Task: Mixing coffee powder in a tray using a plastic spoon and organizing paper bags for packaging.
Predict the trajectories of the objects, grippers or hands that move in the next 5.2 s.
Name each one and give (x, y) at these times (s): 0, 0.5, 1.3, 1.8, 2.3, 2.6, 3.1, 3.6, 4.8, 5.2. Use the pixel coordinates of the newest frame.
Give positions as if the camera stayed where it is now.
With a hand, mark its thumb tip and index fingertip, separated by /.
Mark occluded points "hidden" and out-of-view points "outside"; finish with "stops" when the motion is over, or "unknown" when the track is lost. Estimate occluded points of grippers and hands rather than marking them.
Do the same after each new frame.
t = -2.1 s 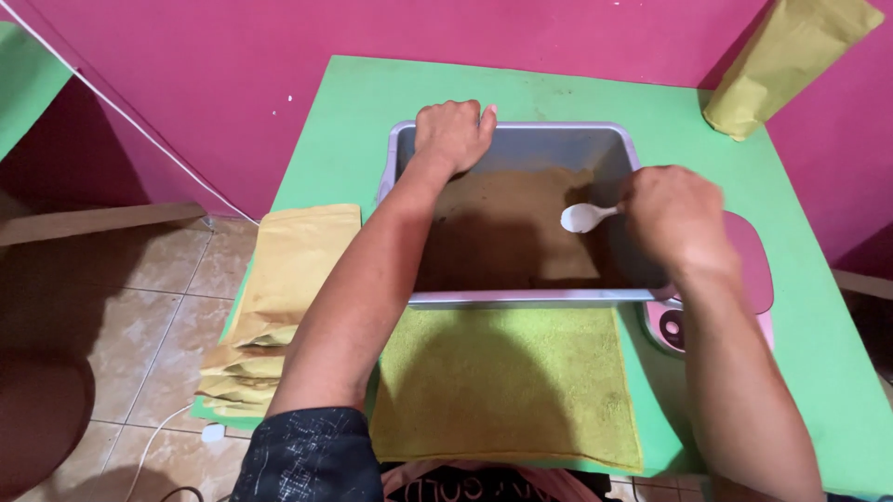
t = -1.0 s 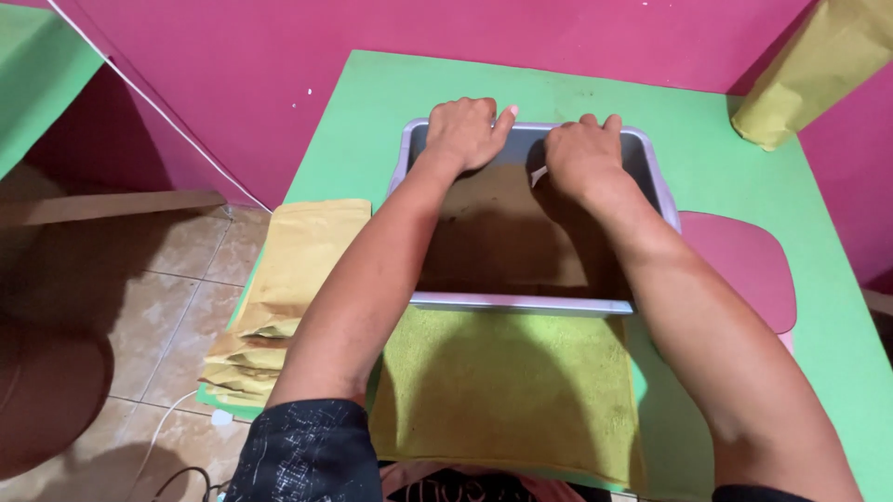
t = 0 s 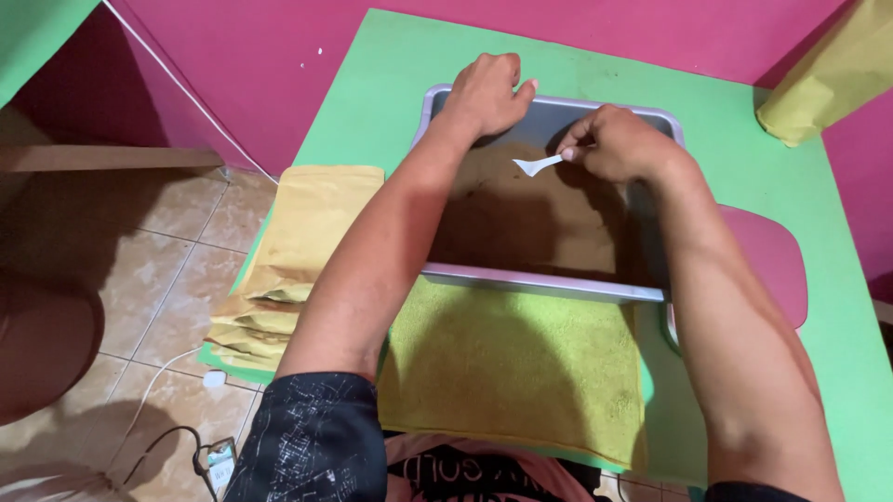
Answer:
left hand: (530, 82)/(508, 88) (527, 146)/(524, 152) (520, 162)/(515, 163) (518, 163)/(515, 160) (519, 128)/(513, 135) (517, 147)/(507, 147) (512, 164)/(495, 160) (503, 181)/(491, 164) (476, 183)/(468, 170) (456, 188)/(461, 188)
right hand: (570, 155)/(559, 160) (567, 156)/(559, 162) (563, 155)/(561, 159) (564, 154)/(563, 161) (576, 152)/(571, 158) (585, 148)/(579, 156) (584, 149)/(578, 155) (581, 148)/(577, 156) (578, 151)/(570, 156) (577, 148)/(568, 154)

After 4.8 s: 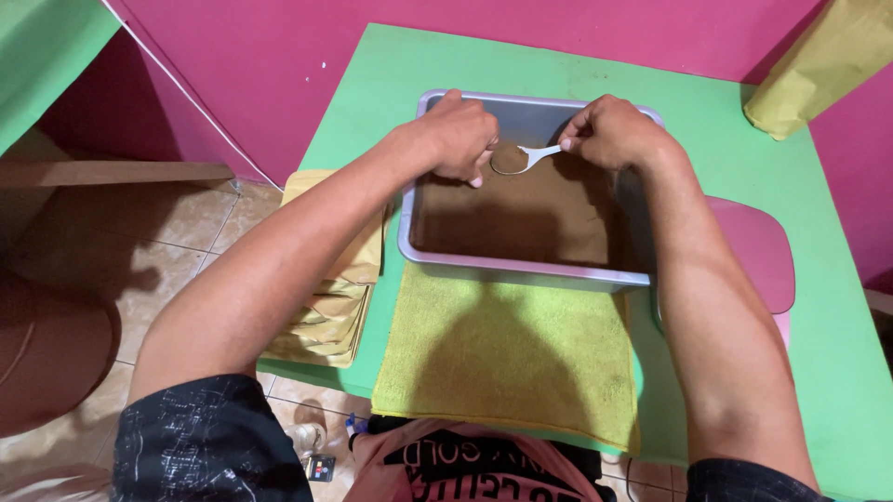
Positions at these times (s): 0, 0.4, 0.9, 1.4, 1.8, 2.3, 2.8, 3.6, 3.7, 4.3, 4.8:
white plastic spoon: (536, 153) (535, 151) (535, 153) (536, 152) (537, 151) (538, 154) (537, 155) (540, 157) (543, 157) (613, 204) (625, 237)
left hand: (472, 180)/(464, 168) (453, 185)/(458, 185) (445, 185)/(450, 185) (467, 205)/(462, 199) (459, 196)/(459, 184) (451, 189)/(460, 173) (439, 194)/(454, 179) (479, 200)/(476, 182) (479, 196)/(477, 177) (567, 190)/(577, 185) (583, 201)/(567, 195)
right hand: (569, 146)/(562, 152) (568, 144)/(560, 150) (566, 146)/(561, 150) (566, 148)/(564, 151) (567, 146)/(565, 151) (567, 148)/(566, 152) (567, 148)/(565, 153) (567, 153)/(565, 156) (567, 152)/(566, 155) (660, 192)/(643, 192) (653, 217)/(645, 222)

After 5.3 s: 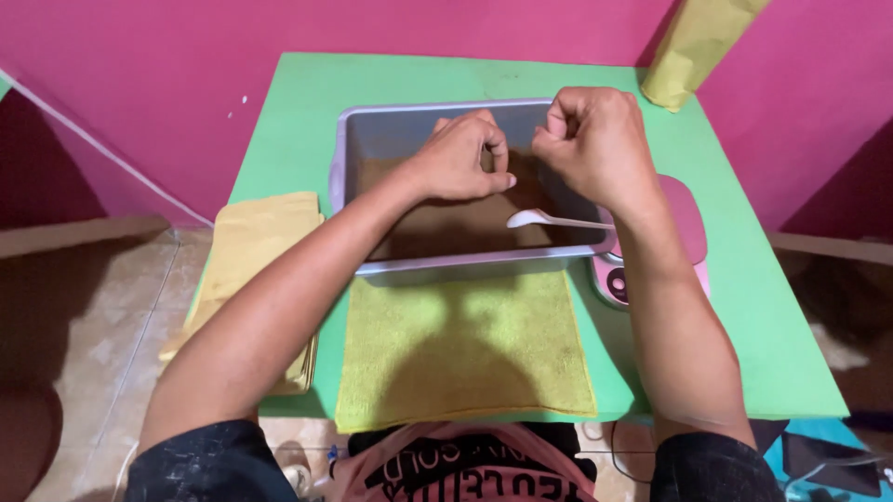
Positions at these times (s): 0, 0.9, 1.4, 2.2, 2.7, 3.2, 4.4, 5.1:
left hand: (511, 186)/(502, 178) (470, 215)/(469, 206) (465, 193)/(482, 175) (516, 103)/(531, 102) (599, 118)/(571, 73) (547, 67)/(562, 76) (517, 109)/(497, 142) (493, 156)/(467, 160)
right hand: (537, 145)/(557, 154) (530, 153)/(528, 151) (529, 130)/(549, 142) (508, 132)/(519, 60) (581, 100)/(537, 87) (582, 99)/(558, 36) (548, 118)/(542, 101) (538, 151)/(552, 165)

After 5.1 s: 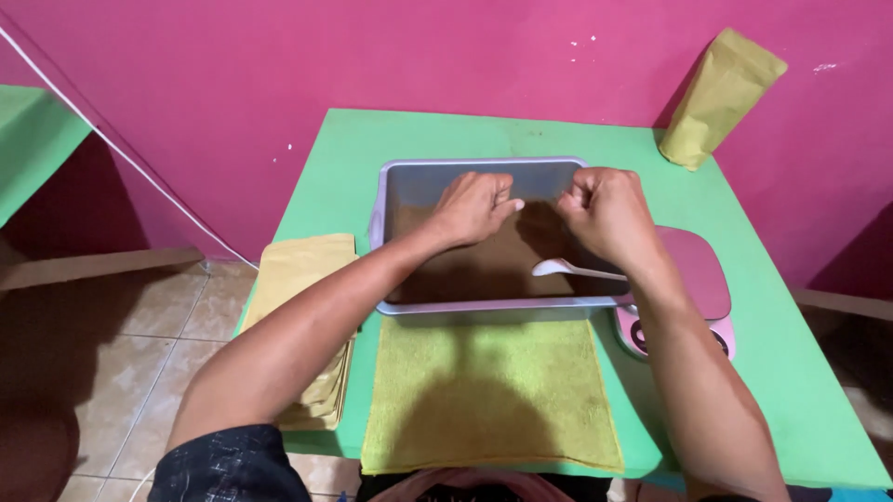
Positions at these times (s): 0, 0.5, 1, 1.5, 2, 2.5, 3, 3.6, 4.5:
white plastic spoon: (576, 271) (576, 271) (576, 271) (576, 271) (576, 271) (576, 271) (576, 271) (576, 271) (525, 194)
left hand: (518, 203)/(494, 205) (517, 207)/(536, 171) (603, 134)/(609, 107) (455, 147)/(450, 133) (480, 153)/(463, 170) (501, 150)/(480, 172) (507, 130)/(499, 150) (502, 139)/(484, 160) (511, 144)/(505, 151)
right hand: (562, 200)/(575, 214) (562, 203)/(555, 168) (659, 118)/(619, 96) (580, 147)/(574, 131) (532, 160)/(530, 170) (505, 133)/(514, 151) (504, 140)/(511, 165) (527, 134)/(526, 133) (565, 194)/(555, 206)

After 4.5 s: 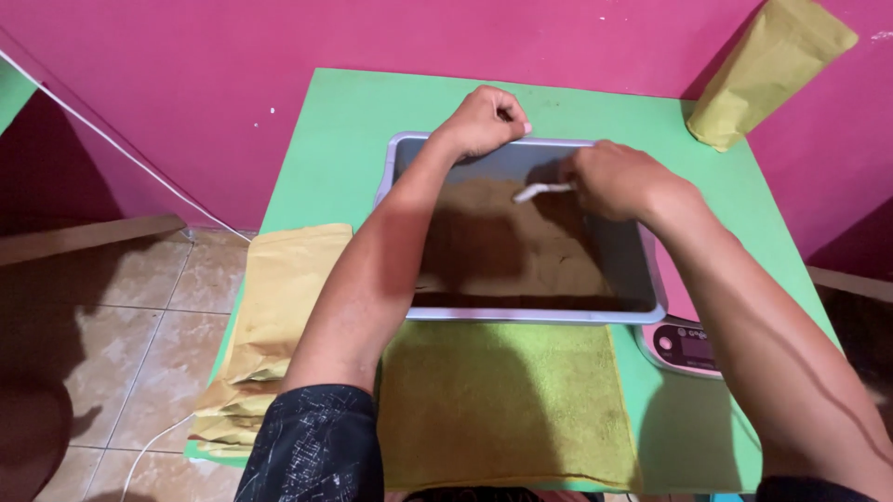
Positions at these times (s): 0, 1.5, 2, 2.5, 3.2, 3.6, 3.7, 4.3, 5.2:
white plastic spoon: (546, 188) (546, 221) (483, 230) (472, 231) (440, 214) (437, 213) (436, 229) (475, 232) (492, 204)
left hand: (529, 126)/(522, 134) (527, 124)/(511, 132) (511, 118)/(515, 84) (512, 105)/(510, 81) (505, 94)/(500, 82) (509, 102)/(503, 93) (508, 102)/(504, 94) (511, 114)/(505, 96) (510, 117)/(504, 99)
right hand: (592, 191)/(579, 203) (569, 215)/(559, 211) (513, 223)/(475, 225) (501, 227)/(481, 219) (458, 212)/(455, 220) (452, 222)/(452, 221) (451, 228)/(450, 229) (488, 226)/(467, 255) (515, 172)/(518, 185)

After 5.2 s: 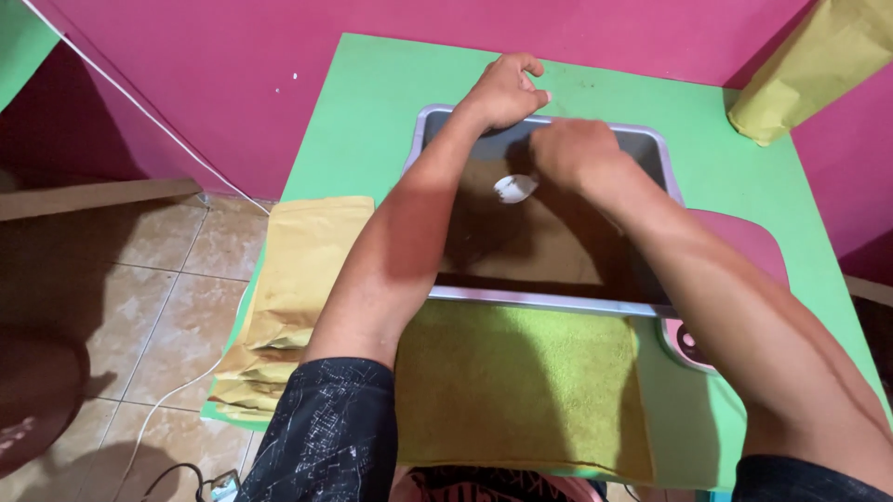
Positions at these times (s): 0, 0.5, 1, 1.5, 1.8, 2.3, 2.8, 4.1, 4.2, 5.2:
white plastic spoon: (522, 185) (567, 206) (543, 189) (586, 172) (609, 176) (552, 186) hidden (463, 248) (498, 227) (542, 202)
right hand: (549, 154)/(550, 168) (590, 203)/(569, 202) (548, 180)/(540, 185) (595, 156)/(602, 161) (626, 154)/(633, 161) (563, 190)/(590, 185) (538, 180)/(540, 192) (487, 238)/(493, 241) (517, 205)/(524, 222) (557, 206)/(536, 200)

